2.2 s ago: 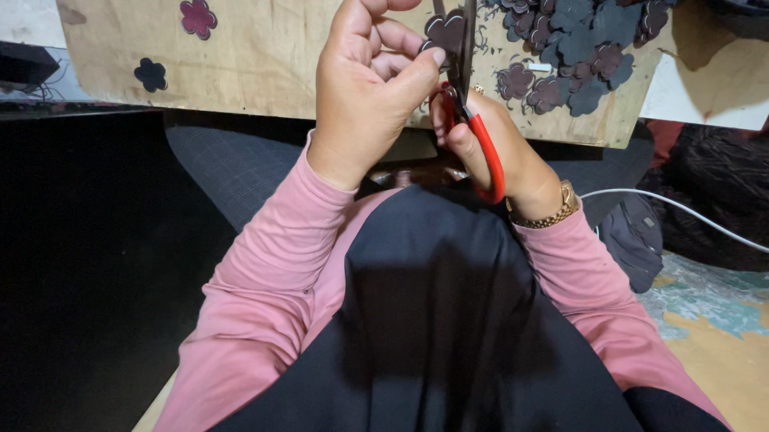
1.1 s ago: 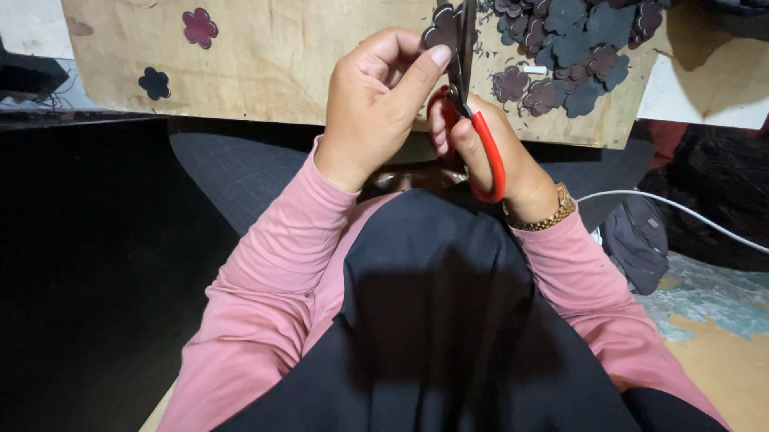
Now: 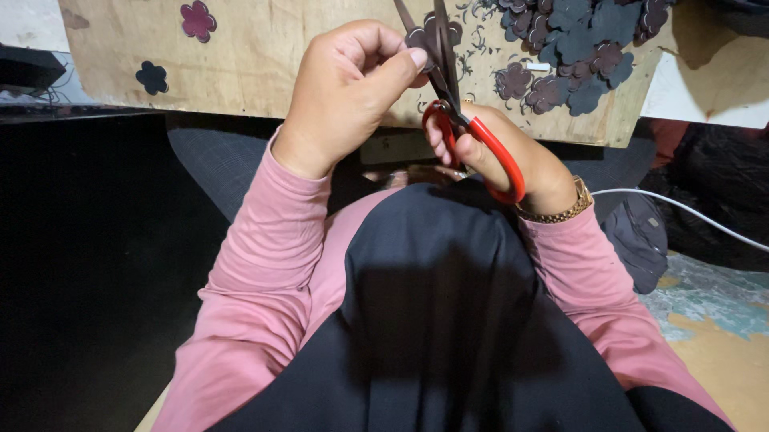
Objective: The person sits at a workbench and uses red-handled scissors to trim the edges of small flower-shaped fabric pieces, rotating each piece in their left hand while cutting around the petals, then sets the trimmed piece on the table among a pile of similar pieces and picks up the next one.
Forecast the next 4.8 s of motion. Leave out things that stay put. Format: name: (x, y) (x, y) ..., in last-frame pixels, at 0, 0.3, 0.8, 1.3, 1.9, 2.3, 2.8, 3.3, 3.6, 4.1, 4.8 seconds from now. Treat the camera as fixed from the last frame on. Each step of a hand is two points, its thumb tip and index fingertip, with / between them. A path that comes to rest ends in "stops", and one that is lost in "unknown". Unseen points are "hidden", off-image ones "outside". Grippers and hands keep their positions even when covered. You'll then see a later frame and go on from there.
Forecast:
red-handled scissors: (454, 108) (452, 106) (452, 105) (450, 103) (549, 62) (557, 68) (537, 64) (566, 63) (570, 65) (559, 74) (558, 63)
dark brown fabric flower: (433, 40) (433, 42) (433, 42) (432, 42) (454, 59) (463, 75) (452, 57) (468, 77) (460, 62) (467, 76) (461, 50)
left hand: (420, 53)/(419, 62) (418, 57)/(413, 66) (418, 58)/(415, 68) (423, 62)/(419, 68) (443, 77)/(441, 78) (459, 79)/(460, 68) (452, 64)/(451, 38) (463, 88)/(446, 59) (450, 70)/(440, 56) (457, 85)/(458, 70) (435, 70)/(446, 27)
right hand: (466, 146)/(432, 143) (463, 146)/(432, 137) (469, 138)/(436, 146) (454, 135)/(432, 137) (482, 79)/(488, 63) (475, 86)/(496, 63) (477, 83)/(483, 69) (487, 79)/(505, 62) (499, 75)/(504, 66) (479, 88)/(497, 66) (477, 79)/(491, 62)

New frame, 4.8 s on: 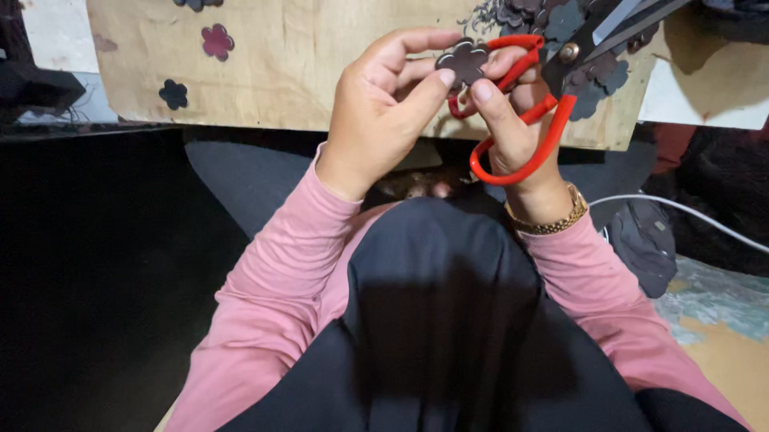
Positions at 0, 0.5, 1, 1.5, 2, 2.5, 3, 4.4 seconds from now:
red-handled scissors: (555, 72) (520, 89) (465, 112) stops
dark brown fabric flower: (463, 62) (436, 66) (440, 47) (431, 52) (447, 84) (453, 84) (454, 84) (443, 85)
left hand: (439, 82)/(448, 41) (432, 67)/(428, 38) (419, 53)/(413, 24) (431, 57)/(418, 16) (444, 76)/(437, 63) (452, 77)/(439, 70) (455, 78)/(440, 72) (449, 74)/(433, 68)
right hand: (478, 89)/(492, 74) (458, 121)/(466, 97) (424, 159)/(421, 101) (421, 163)/(425, 111) (420, 168)/(423, 127) (421, 155)/(427, 120) (428, 151)/(425, 111) (457, 138)/(438, 140)

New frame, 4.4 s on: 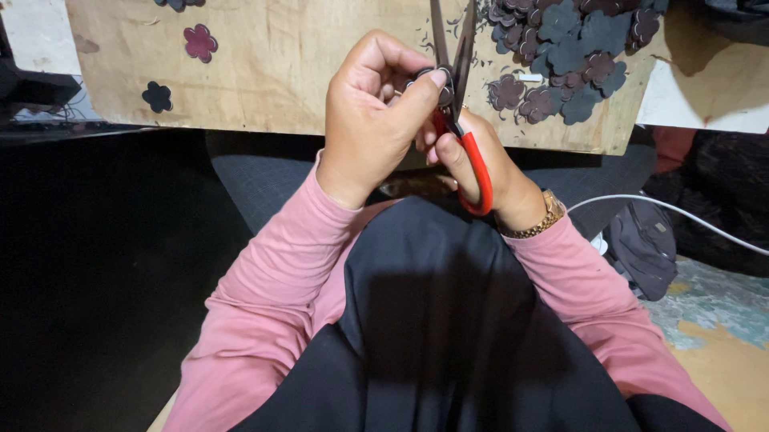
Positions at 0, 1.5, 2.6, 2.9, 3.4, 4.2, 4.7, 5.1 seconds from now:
dark brown fabric flower: (433, 88) (408, 82) (420, 72) (424, 70) (424, 69) (416, 67) (405, 61) (419, 74)
left hand: (438, 76)/(422, 70) (420, 77)/(403, 35) (428, 72)/(405, 42) (429, 73)/(403, 44) (432, 73)/(406, 44) (426, 73)/(397, 28) (414, 66)/(401, 53) (418, 69)/(423, 57)
right hand: (447, 143)/(429, 143) (440, 142)/(432, 153) (450, 155)/(425, 142) (448, 151)/(426, 138) (441, 153)/(428, 127) (446, 143)/(432, 141) (452, 132)/(431, 140) (450, 156)/(419, 139)

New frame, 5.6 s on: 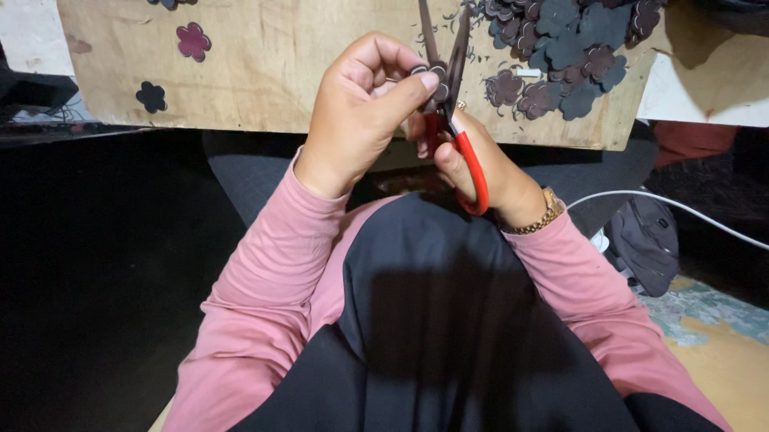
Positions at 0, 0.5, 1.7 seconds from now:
right hand: (446, 156)/(416, 130) (453, 157)/(419, 138) (445, 140)/(425, 137)

